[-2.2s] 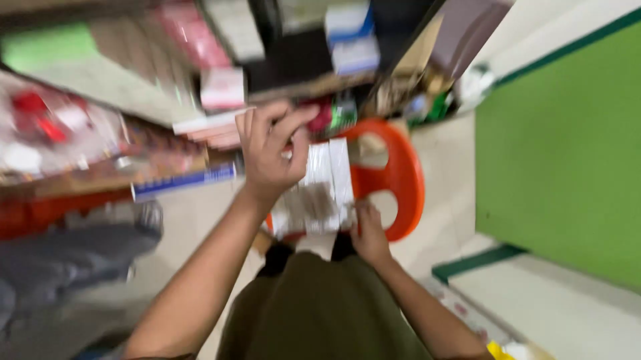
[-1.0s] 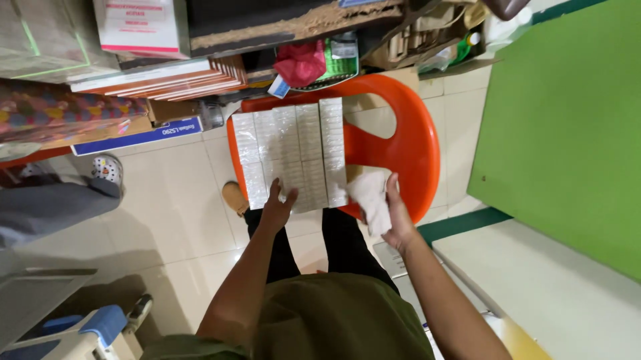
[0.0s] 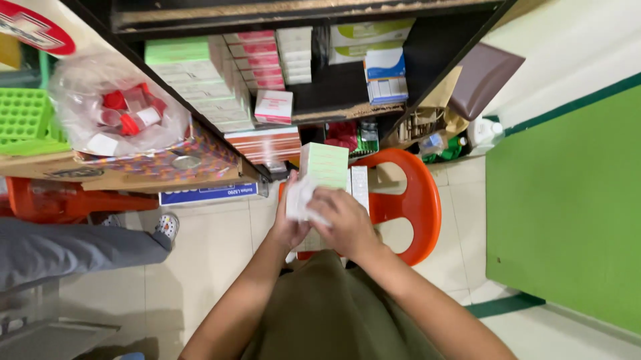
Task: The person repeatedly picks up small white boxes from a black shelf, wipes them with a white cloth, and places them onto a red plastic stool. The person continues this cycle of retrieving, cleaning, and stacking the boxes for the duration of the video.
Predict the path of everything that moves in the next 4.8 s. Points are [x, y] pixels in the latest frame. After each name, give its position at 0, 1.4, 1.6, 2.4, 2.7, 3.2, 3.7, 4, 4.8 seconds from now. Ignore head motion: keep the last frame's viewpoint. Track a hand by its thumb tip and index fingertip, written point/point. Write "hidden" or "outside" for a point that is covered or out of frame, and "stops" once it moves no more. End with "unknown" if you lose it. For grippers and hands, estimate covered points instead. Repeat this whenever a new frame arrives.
white cloth: [302, 199] [353, 198] [393, 158] [374, 161] [366, 172] [343, 163] [365, 183] [377, 161] [351, 213]
white and pale green box pack: [324, 175] [334, 164] [360, 182] [346, 184] [331, 171] [341, 146] [329, 156] [346, 170] [308, 186]
left hand: [289, 179]/[315, 178] [324, 147]/[335, 150] [343, 159]/[353, 158] [318, 158]/[348, 166] [310, 150]/[330, 160] [315, 145]/[345, 146] [306, 136]/[328, 145] [356, 191]/[343, 153] [318, 200]/[294, 171]
right hand: [312, 211]/[314, 200] [361, 219]/[360, 202] [390, 179]/[398, 161] [376, 175]/[383, 162] [371, 184]/[381, 160] [349, 187]/[337, 172] [366, 203]/[365, 189] [374, 165]/[383, 148] [349, 222]/[355, 207]

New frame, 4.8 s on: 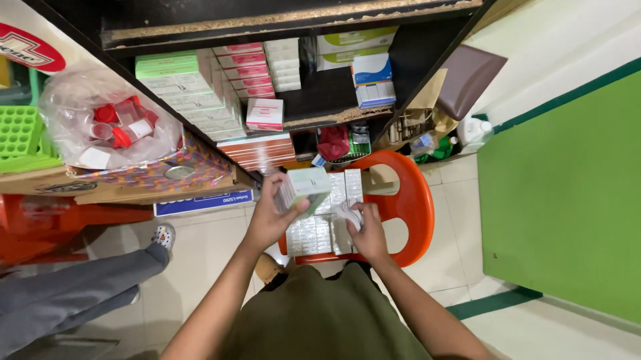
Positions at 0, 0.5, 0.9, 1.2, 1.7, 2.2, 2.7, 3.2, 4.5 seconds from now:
white cloth: [349, 213] [340, 214] [340, 214] [340, 214] [340, 214] [340, 214] [340, 214] [340, 210] [312, 198]
white and pale green box pack: [306, 189] [278, 189] [294, 157] [221, 18] outside [121, 33] stops
white and pale green box pack: [340, 236] [340, 236] [340, 236] [340, 236] [340, 236] [340, 236] [340, 236] [340, 236] [330, 185]
left hand: [315, 203]/[291, 176] [247, 178]/[264, 166] [259, 145]/[280, 126] [117, 26]/outside [162, 145]/[165, 129] [248, 179]/[250, 166] [298, 241]/[295, 236] [321, 197]/[312, 195] [304, 172]/[321, 182]
right hand: [347, 223]/[352, 209] [362, 222]/[372, 215] [353, 204]/[353, 179] [222, 102]/[244, 16] [79, 13]/outside [328, 197]/[317, 183] [354, 235]/[356, 222] [340, 222]/[343, 209] [319, 215]/[309, 209]

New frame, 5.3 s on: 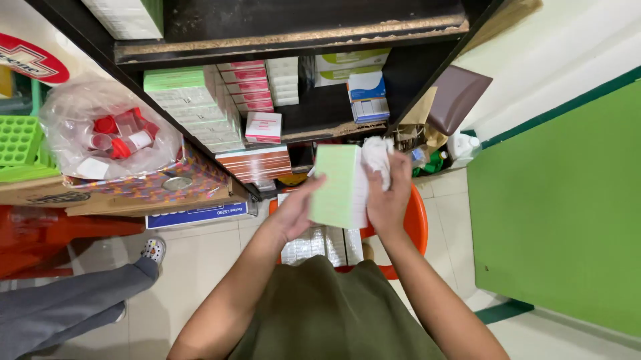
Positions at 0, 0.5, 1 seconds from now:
white cloth: [377, 160] [350, 168] [320, 178]
left hand: [321, 175]/[332, 177] [309, 165]/[337, 174] [304, 168]/[336, 175]
right hand: [368, 167]/[374, 156] [348, 186]/[351, 165] [337, 202]/[319, 180]

